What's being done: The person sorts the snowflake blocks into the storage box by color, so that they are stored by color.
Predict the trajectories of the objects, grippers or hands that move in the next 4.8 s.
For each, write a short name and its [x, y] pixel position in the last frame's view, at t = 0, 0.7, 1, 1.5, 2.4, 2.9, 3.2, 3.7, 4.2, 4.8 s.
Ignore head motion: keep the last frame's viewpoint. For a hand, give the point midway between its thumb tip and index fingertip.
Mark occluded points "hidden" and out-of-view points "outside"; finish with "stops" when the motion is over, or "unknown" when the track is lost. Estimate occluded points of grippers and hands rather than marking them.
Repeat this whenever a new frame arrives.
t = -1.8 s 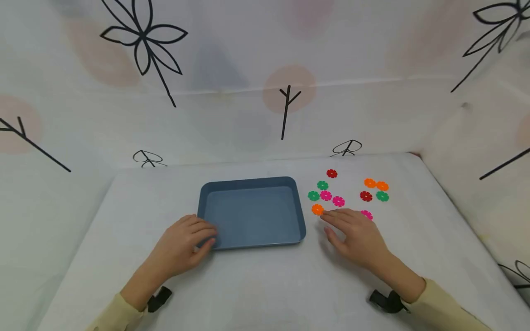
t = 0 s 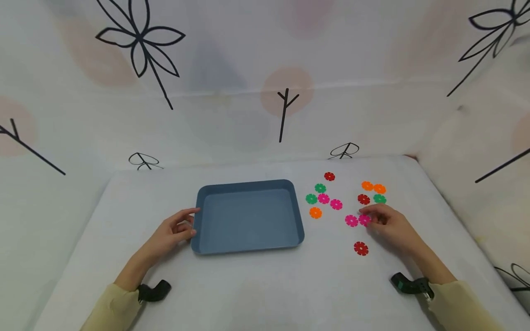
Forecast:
red snowflake block: [361, 248] [361, 248] [361, 248] [360, 247] [359, 244] [342, 230] [328, 221] [300, 209] [275, 202] [261, 198]
right hand: [373, 219] [372, 229] [370, 242] [367, 248] [367, 244] [350, 231] [337, 222] [308, 210] [284, 203] [268, 197]

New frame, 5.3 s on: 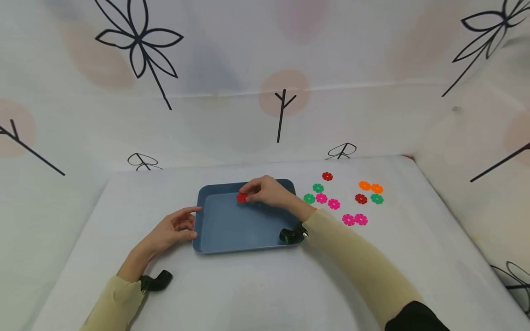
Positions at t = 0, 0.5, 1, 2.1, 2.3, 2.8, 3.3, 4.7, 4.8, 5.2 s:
red snowflake block: [243, 198] [229, 198] [225, 201] [222, 205] stops
right hand: [251, 197] [236, 197] [233, 202] [231, 205] [231, 206] [231, 202] [242, 185] [373, 198] stops

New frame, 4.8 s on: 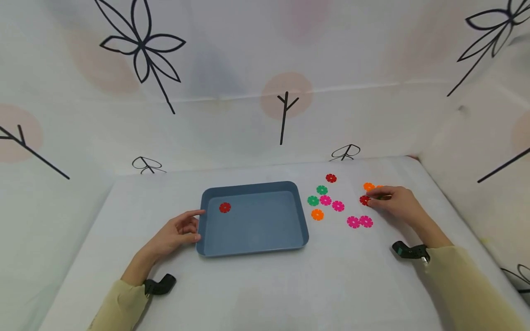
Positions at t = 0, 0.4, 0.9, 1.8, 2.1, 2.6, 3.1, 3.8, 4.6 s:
red snowflake block: [365, 200] [365, 199] [365, 200] [367, 199] [368, 199] [369, 197] [370, 192] [335, 189] [291, 197]
right hand: [377, 200] [375, 200] [374, 201] [373, 200] [374, 201] [376, 198] [379, 189] [344, 190] [299, 197]

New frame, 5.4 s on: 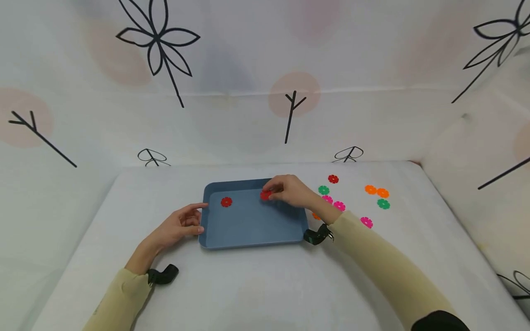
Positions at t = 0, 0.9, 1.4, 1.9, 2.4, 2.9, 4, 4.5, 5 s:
red snowflake block: [267, 195] [247, 200] [235, 210] [230, 215] stops
right hand: [274, 195] [254, 200] [242, 210] [238, 214] [238, 215] [238, 214] [306, 174] [344, 174] [344, 180]

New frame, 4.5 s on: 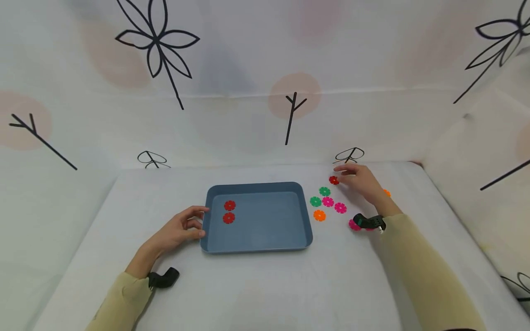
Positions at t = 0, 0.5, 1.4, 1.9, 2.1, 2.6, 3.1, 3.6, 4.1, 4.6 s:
red snowflake block: [334, 180] [333, 181] [333, 182] [335, 182] [335, 182] [336, 182] [338, 179] [339, 175] [319, 175] [288, 191]
right hand: [345, 175] [345, 181] [342, 182] [343, 183] [343, 183] [345, 180] [349, 177] [349, 174] [329, 174] [298, 191]

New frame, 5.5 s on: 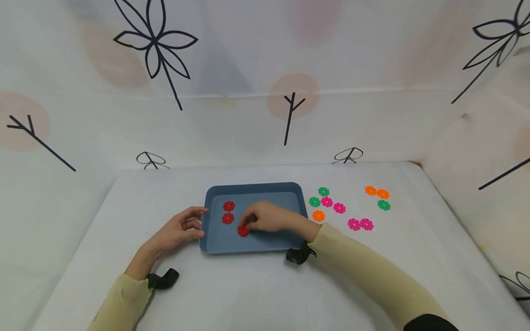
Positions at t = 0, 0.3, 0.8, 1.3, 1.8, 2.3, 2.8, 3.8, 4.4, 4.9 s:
red snowflake block: [243, 231] [235, 233] [232, 233] [230, 234] stops
right hand: [251, 228] [243, 232] [240, 232] [237, 234] [235, 232] [237, 228] [256, 214] [350, 185] [395, 191] [395, 198]

